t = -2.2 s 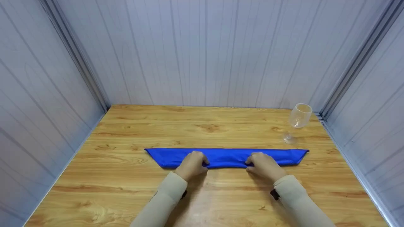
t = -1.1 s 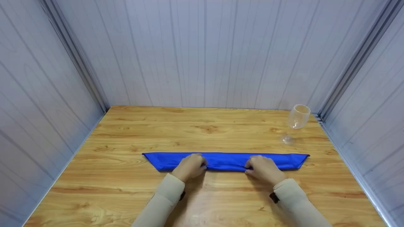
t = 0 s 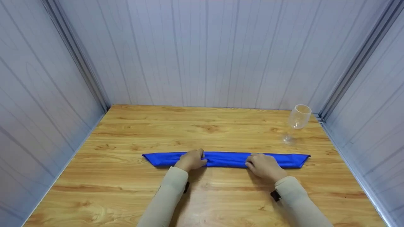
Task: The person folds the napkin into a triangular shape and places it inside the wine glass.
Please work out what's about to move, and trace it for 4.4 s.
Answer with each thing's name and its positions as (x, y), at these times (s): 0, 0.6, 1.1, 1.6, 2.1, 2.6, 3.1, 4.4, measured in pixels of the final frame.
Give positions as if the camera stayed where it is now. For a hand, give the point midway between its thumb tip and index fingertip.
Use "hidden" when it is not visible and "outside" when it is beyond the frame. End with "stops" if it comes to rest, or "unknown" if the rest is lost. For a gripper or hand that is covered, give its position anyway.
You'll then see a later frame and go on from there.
left hand: (202, 159) (202, 159) (202, 159) (205, 160) (206, 160) (207, 166) (207, 172) (205, 162)

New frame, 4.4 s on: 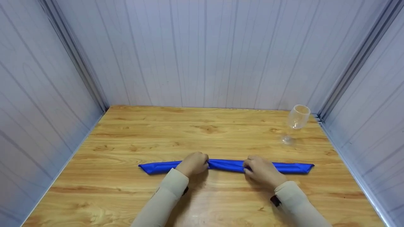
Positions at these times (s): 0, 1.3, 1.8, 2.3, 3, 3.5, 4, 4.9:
left hand: (205, 163) (205, 161) (205, 161) (205, 160) (205, 158) (218, 159) (217, 161) (218, 163)
right hand: (242, 168) (243, 165) (244, 161) (243, 160) (242, 159) (243, 161) (239, 162) (236, 163)

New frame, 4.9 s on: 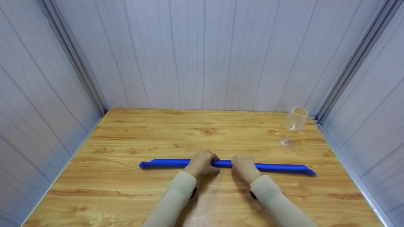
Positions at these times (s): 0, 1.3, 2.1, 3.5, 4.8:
blue cloth napkin: (225, 164) (226, 163) (225, 152) (229, 145) (226, 147)
left hand: (217, 165) (219, 161) (220, 152) (224, 132) (225, 125)
right hand: (235, 164) (231, 164) (231, 155) (234, 133) (230, 130)

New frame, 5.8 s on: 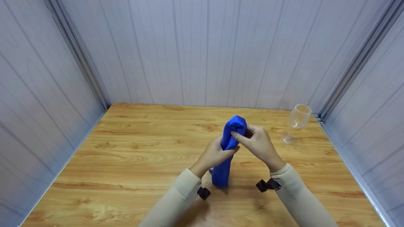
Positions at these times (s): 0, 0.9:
blue cloth napkin: (227, 148) (217, 150)
left hand: (236, 140) (223, 142)
right hand: (231, 132) (248, 137)

